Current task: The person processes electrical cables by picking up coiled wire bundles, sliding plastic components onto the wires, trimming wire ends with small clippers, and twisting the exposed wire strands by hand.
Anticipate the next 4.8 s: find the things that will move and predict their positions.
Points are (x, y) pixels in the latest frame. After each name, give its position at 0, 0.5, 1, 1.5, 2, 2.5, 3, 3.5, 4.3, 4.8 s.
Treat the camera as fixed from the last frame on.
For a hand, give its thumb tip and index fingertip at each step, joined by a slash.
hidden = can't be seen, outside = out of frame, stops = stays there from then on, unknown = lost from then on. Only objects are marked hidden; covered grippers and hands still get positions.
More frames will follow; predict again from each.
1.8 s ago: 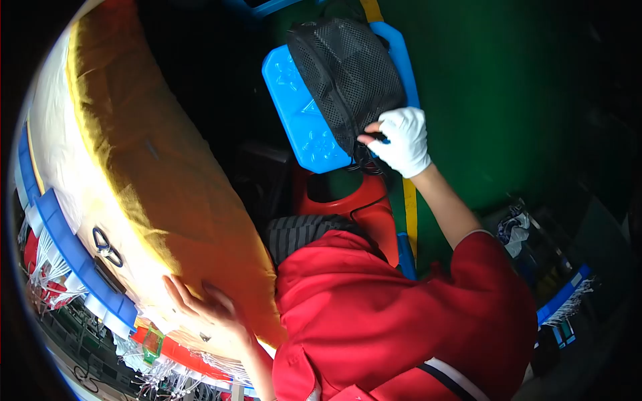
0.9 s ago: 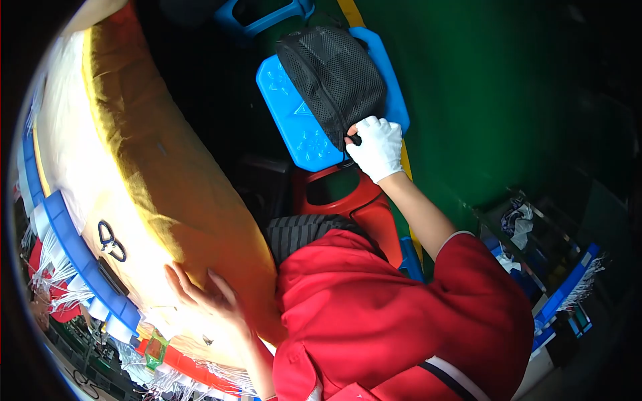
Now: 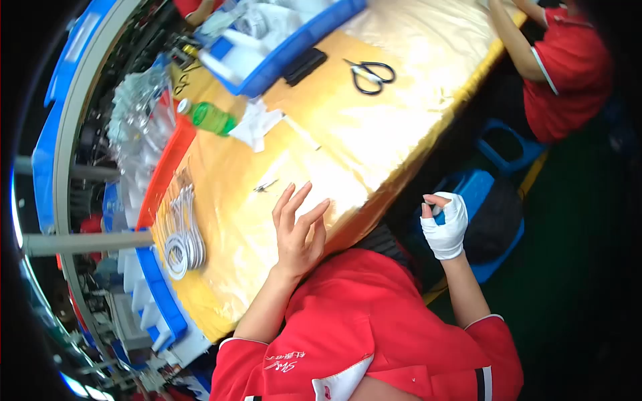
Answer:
coiled white cable: hidden (166, 262) (164, 255) (181, 237) (200, 226) (222, 284) (226, 277) (229, 275) (224, 280) (225, 281)
small metal nail clippers: (265, 186) (265, 186) (265, 186) (265, 186) (265, 186) (265, 186) (254, 184) (204, 226) (189, 229) (185, 231)
left hand: (315, 217)/(326, 203) (184, 277)/(170, 269) (173, 280)/(161, 269) (189, 271)/(169, 257) (203, 255)/(201, 244) (176, 238)/(177, 223) (192, 228)/(199, 218) (208, 231)/(209, 223) (203, 237)/(209, 225) (203, 237)/(211, 226)
right hand: (426, 203)/(429, 198) (235, 277)/(226, 276) (172, 241)/(181, 253) (189, 240)/(189, 229) (210, 244)/(209, 226) (248, 287)/(245, 276) (255, 195)/(252, 179) (208, 236)/(198, 223) (198, 233)/(188, 219) (199, 235)/(190, 219)

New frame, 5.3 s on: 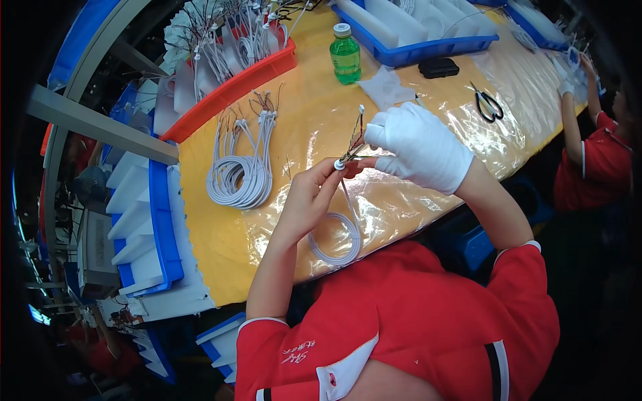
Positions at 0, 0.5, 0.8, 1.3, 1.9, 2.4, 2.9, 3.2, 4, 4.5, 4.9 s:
coiled white cable: (335, 231) (338, 230) (337, 231) (338, 231) (338, 231) (334, 231) (333, 232) (333, 225) (367, 220) (409, 218) (407, 227)
small metal nail clippers: (354, 153) (355, 157) (375, 150) (369, 160) (363, 159) (376, 140) (389, 149) (396, 155) stops
left hand: (342, 170)/(353, 163) (343, 168)/(356, 163) (341, 169)/(354, 164) (345, 173)/(356, 167) (346, 173)/(355, 168) (341, 168)/(354, 164) (338, 179)/(353, 170) (317, 157)/(325, 137) (326, 157)/(318, 142) (314, 149)/(313, 133) (319, 158)/(321, 144)
right hand: (368, 168)/(373, 141) (372, 161)/(365, 147) (382, 159)/(381, 145) (375, 174)/(376, 153) (374, 174)/(377, 154) (380, 148)/(382, 139) (387, 165)/(385, 154) (340, 200)/(338, 204) (359, 201)/(361, 208) (367, 172)/(364, 192) (360, 184)/(351, 202)

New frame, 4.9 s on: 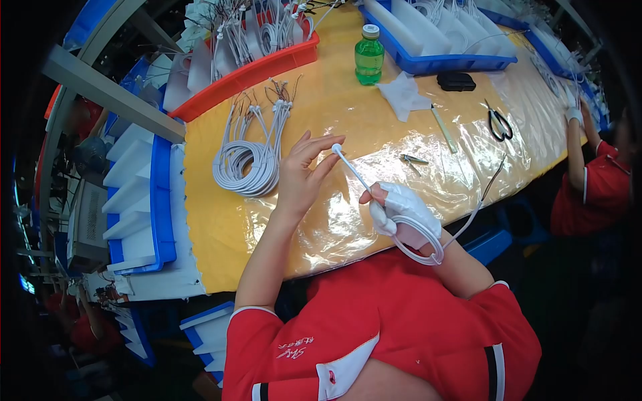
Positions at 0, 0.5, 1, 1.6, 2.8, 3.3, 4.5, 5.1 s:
coiled white cable: (414, 233) (415, 234) (430, 211) (419, 227) (430, 216) (405, 180) (407, 179) (402, 206)
left hand: (335, 154)/(339, 140) (336, 156)/(335, 142) (331, 153)/(334, 137) (344, 147)/(333, 154) (315, 152)/(322, 139) (310, 155)/(315, 142) (272, 141)/(264, 124) (280, 140)/(268, 117)
right hand: (374, 185)/(362, 202) (383, 181)/(373, 192) (403, 154)/(394, 165) (388, 171)/(377, 184) (401, 162)/(390, 176) (401, 160)/(402, 156) (412, 167)/(415, 157) (411, 179)/(413, 174)

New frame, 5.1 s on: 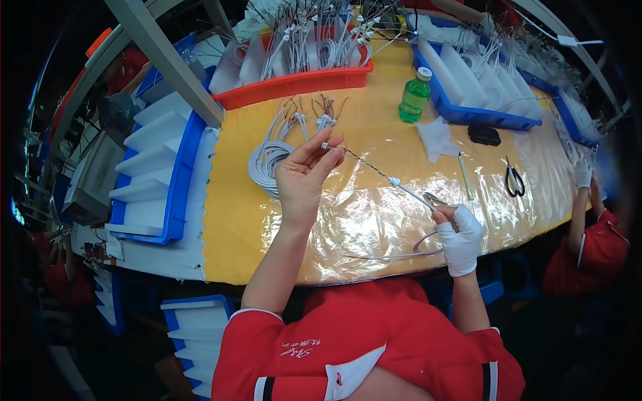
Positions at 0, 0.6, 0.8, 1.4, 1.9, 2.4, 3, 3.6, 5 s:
coiled white cable: (426, 236) (424, 243) (422, 243) (441, 236) (469, 245) (469, 243) (464, 237) (458, 225) (402, 179)
left hand: (336, 152)/(327, 129) (359, 165)/(368, 156) (363, 167)/(375, 161) (364, 150)/(336, 103) unknown
right hand: (435, 215)/(438, 211) (429, 217)/(431, 215) (429, 217)/(429, 216) (449, 212)/(452, 208) (477, 224)/(478, 220) (476, 225)/(479, 223) (469, 215)/(470, 211) (475, 201)/(471, 198) (417, 203)/(413, 201)

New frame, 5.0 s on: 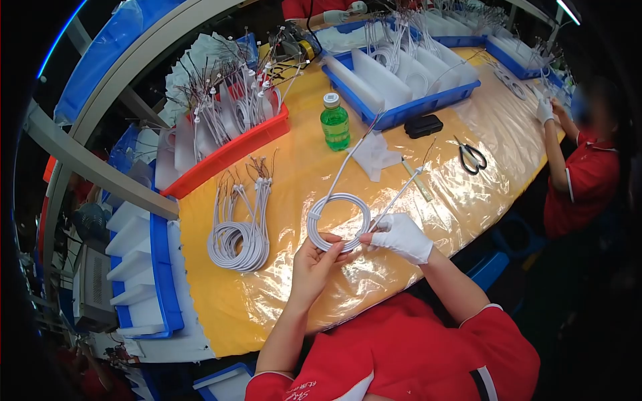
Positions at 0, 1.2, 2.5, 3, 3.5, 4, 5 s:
coiled white cable: hidden (230, 234) (323, 277) (322, 278) (322, 276) (323, 270) (408, 268)
small metal nail clippers: (388, 220) (388, 220) (363, 214) (359, 218) (361, 224) (387, 208) (387, 208)
left hand: (338, 244)/(337, 238) (244, 249)/(232, 243) (343, 223)/(343, 220) (340, 223)/(337, 222) (334, 221)/(333, 218) (332, 236)/(330, 237) (323, 215)/(320, 204)
right hand: (361, 238)/(359, 235) (404, 161)/(405, 156) (368, 228)/(376, 211) (360, 231)/(368, 215) (359, 234)/(366, 221) (351, 242)/(350, 216) (372, 236)/(358, 256)

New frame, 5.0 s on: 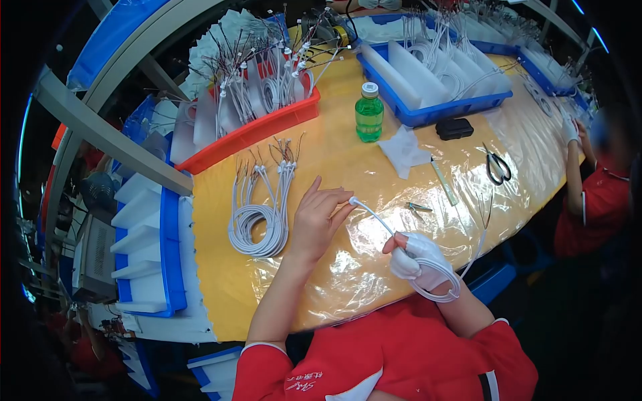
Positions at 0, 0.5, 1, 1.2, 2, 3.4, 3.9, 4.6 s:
coiled white cable: (431, 273) (396, 281) (422, 258) (429, 251) (437, 188) (418, 243) (424, 269) (420, 270)
left hand: (351, 208)/(350, 196) (350, 208)/(344, 199) (345, 207)/(343, 196) (344, 209)/(341, 195) (338, 216)/(333, 200) (302, 200)/(289, 183) (303, 195)/(292, 187) (322, 198)/(324, 186)
right hand: (399, 236)/(383, 254) (380, 251)/(380, 241) (411, 217)/(411, 208) (419, 206)/(421, 198) (424, 212)/(428, 209) (419, 223)/(419, 214) (405, 236)/(405, 231) (402, 235)/(401, 231)

